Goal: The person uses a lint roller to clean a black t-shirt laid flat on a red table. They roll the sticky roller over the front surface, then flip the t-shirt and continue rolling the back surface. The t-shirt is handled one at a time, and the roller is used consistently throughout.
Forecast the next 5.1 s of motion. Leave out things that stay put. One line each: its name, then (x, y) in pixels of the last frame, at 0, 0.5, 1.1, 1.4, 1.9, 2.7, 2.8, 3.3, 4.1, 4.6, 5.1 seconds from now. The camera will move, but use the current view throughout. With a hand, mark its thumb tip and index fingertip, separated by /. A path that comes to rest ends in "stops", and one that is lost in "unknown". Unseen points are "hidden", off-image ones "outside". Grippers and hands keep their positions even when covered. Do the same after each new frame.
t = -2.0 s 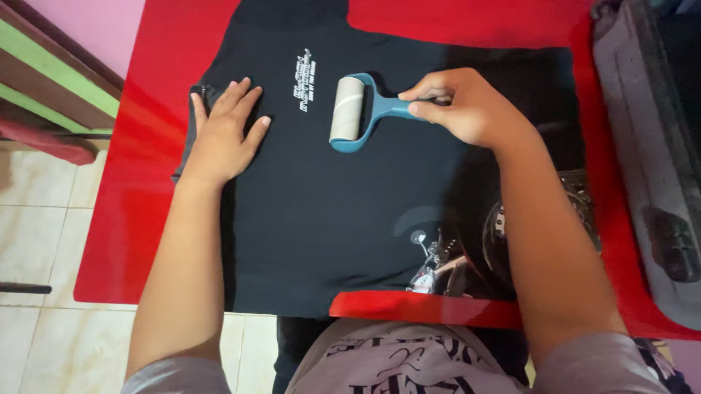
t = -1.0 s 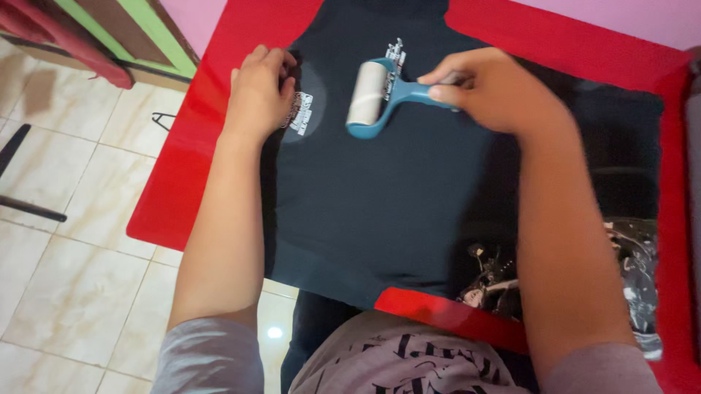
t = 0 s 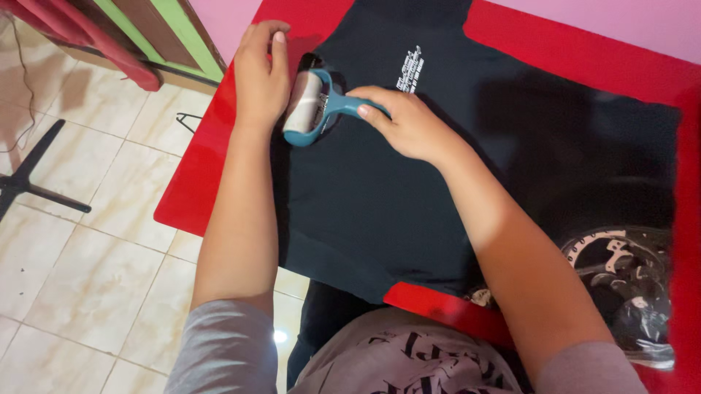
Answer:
blue-handled lint roller: (320, 104) (381, 121) (399, 129) (422, 136) (436, 140) (468, 150) (472, 150) (485, 148) (512, 154) (507, 151) (504, 148)
left hand: (278, 32)/(284, 26) (332, 81)/(342, 70) (360, 99)/(369, 81) (364, 104)/(367, 84) (369, 109)/(376, 83) (403, 118)/(399, 74) (405, 125)/(407, 82) (413, 128)/(416, 90) (412, 127)/(414, 90) (430, 148)/(442, 114) (435, 151)/(445, 117)
right hand: (358, 107)/(349, 92) (422, 126)/(407, 105) (439, 141)/(425, 120) (458, 147)/(442, 125) (478, 159)/(463, 133) (505, 172)/(506, 133) (510, 169)/(509, 132) (533, 166)/(513, 137) (544, 165)/(526, 142) stops

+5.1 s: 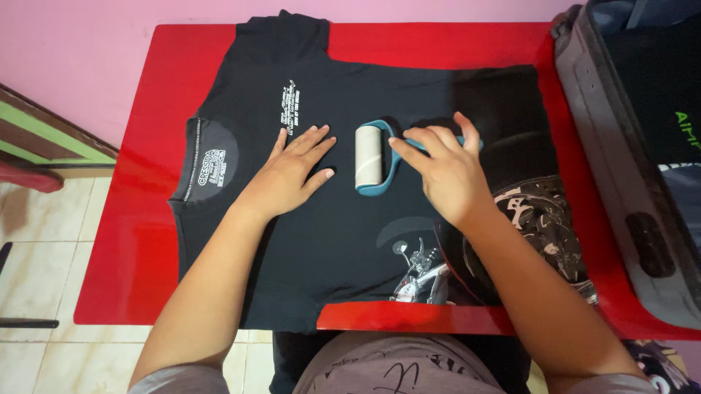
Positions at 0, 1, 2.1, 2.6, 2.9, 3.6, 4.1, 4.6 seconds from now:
blue-handled lint roller: (383, 153) (425, 154) (507, 153) (504, 154) (557, 158) (553, 178) (509, 172) (509, 176)
left hand: (332, 173)/(333, 139) (333, 172)/(333, 139) (414, 192)/(416, 155) (413, 193)/(416, 155) stops
right hand: (424, 159)/(397, 142) (428, 161)/(439, 134) (500, 153)/(508, 126) (511, 150)/(518, 124) (562, 145)/(568, 142) (546, 167)/(557, 150) (516, 170)/(522, 148) (507, 170)/(513, 153)

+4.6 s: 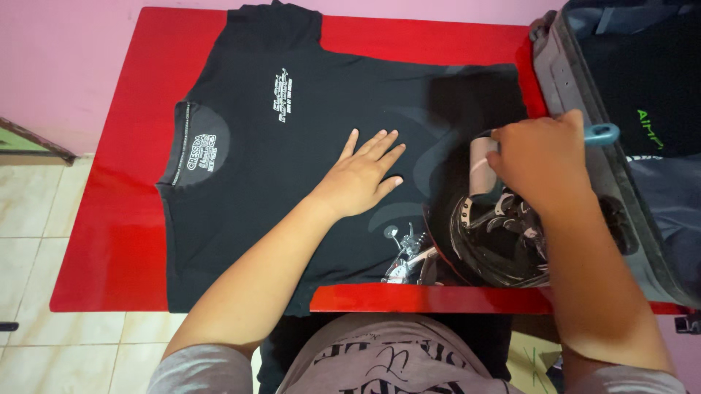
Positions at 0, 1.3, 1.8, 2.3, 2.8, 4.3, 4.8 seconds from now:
blue-handled lint roller: (490, 163) (402, 154) (388, 155) (366, 153) (344, 148) (313, 142) (243, 142)
left hand: (399, 182)/(401, 146) (265, 209)/(250, 174) (266, 211)/(251, 179) (265, 211)/(250, 178) (263, 209)/(249, 178) (250, 219)/(235, 183) (219, 213)/(202, 186)
right hand: (488, 157)/(494, 141) (417, 163)/(414, 128) (393, 157)/(401, 129) (371, 146)/(377, 126) (347, 142)/(349, 120) (342, 136)/(337, 115) (278, 143)/(277, 124)

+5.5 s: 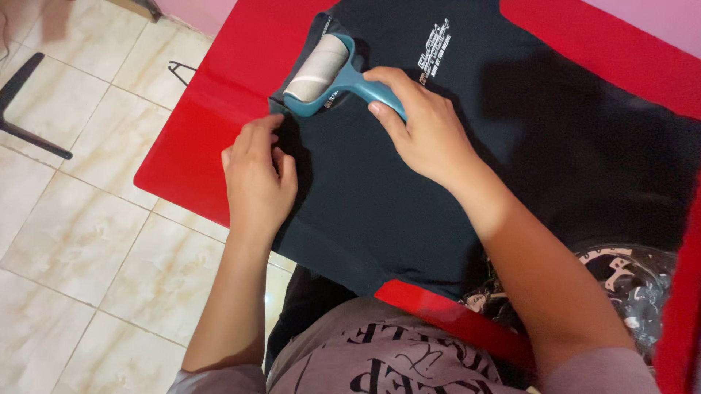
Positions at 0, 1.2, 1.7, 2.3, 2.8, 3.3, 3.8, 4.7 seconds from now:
blue-handled lint roller: (332, 73) (410, 138) (466, 165) (505, 187) (516, 192) (531, 197) (590, 219) (623, 239)
left hand: (280, 153)/(280, 118) (334, 165)/(330, 127) (377, 192)/(372, 144) (426, 216)/(437, 171) (433, 213)/(443, 171) (432, 213)/(443, 172) (435, 212)/(446, 172) (440, 217)/(454, 180)
right hand: (368, 104)/(368, 74) (461, 176)/(458, 143) (532, 215)/(517, 171) (580, 231)/(564, 183) (557, 231)/(582, 194) (572, 225)/(596, 202) (613, 220)/(628, 206) (656, 252)/(676, 245)

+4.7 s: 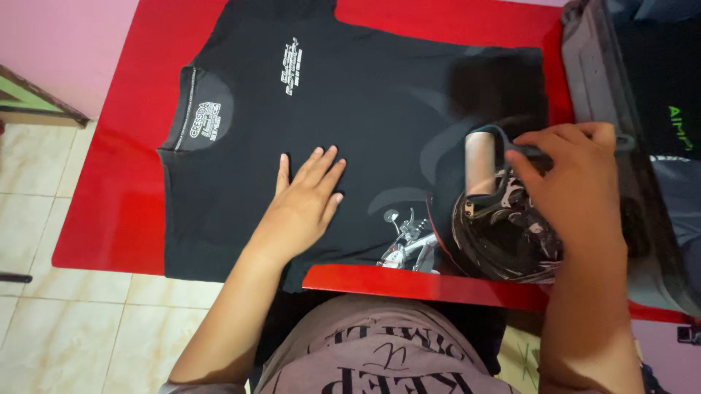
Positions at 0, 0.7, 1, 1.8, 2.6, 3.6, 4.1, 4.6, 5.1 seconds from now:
blue-handled lint roller: (493, 161) (565, 197) (545, 203) (517, 204) (489, 202) (483, 204) (453, 203) (440, 198) (453, 204)
left hand: (340, 197)/(341, 161) (392, 241)/(391, 199) (392, 241)/(391, 199) (392, 244)/(393, 202) (392, 245)/(391, 203) (394, 244)/(394, 201) (393, 246)/(393, 204) (384, 265)/(376, 207) (329, 240)/(318, 193)
right hand: (519, 162)/(529, 150) (579, 191)/(590, 171) (548, 201)/(559, 185) (524, 203)/(531, 186) (505, 205)/(510, 188) (497, 208)/(504, 192) (471, 204)/(474, 187) (463, 207)/(464, 188) (467, 216)/(464, 188)

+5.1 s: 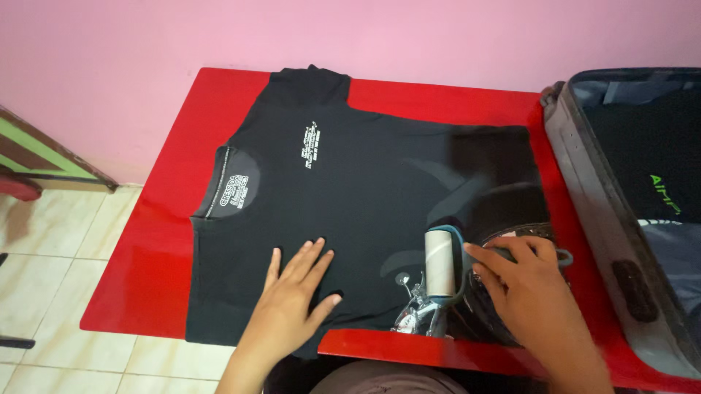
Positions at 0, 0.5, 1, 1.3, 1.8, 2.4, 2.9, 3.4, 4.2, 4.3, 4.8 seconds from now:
blue-handled lint roller: (453, 260) (414, 256) (408, 255) (387, 253) (371, 250) (330, 245) (319, 243) (268, 226) (214, 211) (209, 209) (245, 249)
left hand: (339, 297)/(329, 252) (313, 288)/(301, 249) (286, 284)/(276, 249) (280, 284)/(272, 250) (255, 282)/(246, 252) (250, 281)/(239, 254) (243, 280)/(236, 256) (235, 271)/(228, 254) (179, 277)/(176, 258) (173, 277)/(161, 257) (183, 273)/(187, 261)
right hand: (468, 272)/(462, 245) (452, 272)/(430, 241) (456, 278)/(420, 239) (441, 274)/(406, 241) (396, 268)/(377, 238) (367, 266)/(352, 241) (338, 257)/(329, 236) (293, 241)/(287, 222) (244, 232)/(239, 210) (238, 232)/(231, 210) (280, 263)/(269, 244)

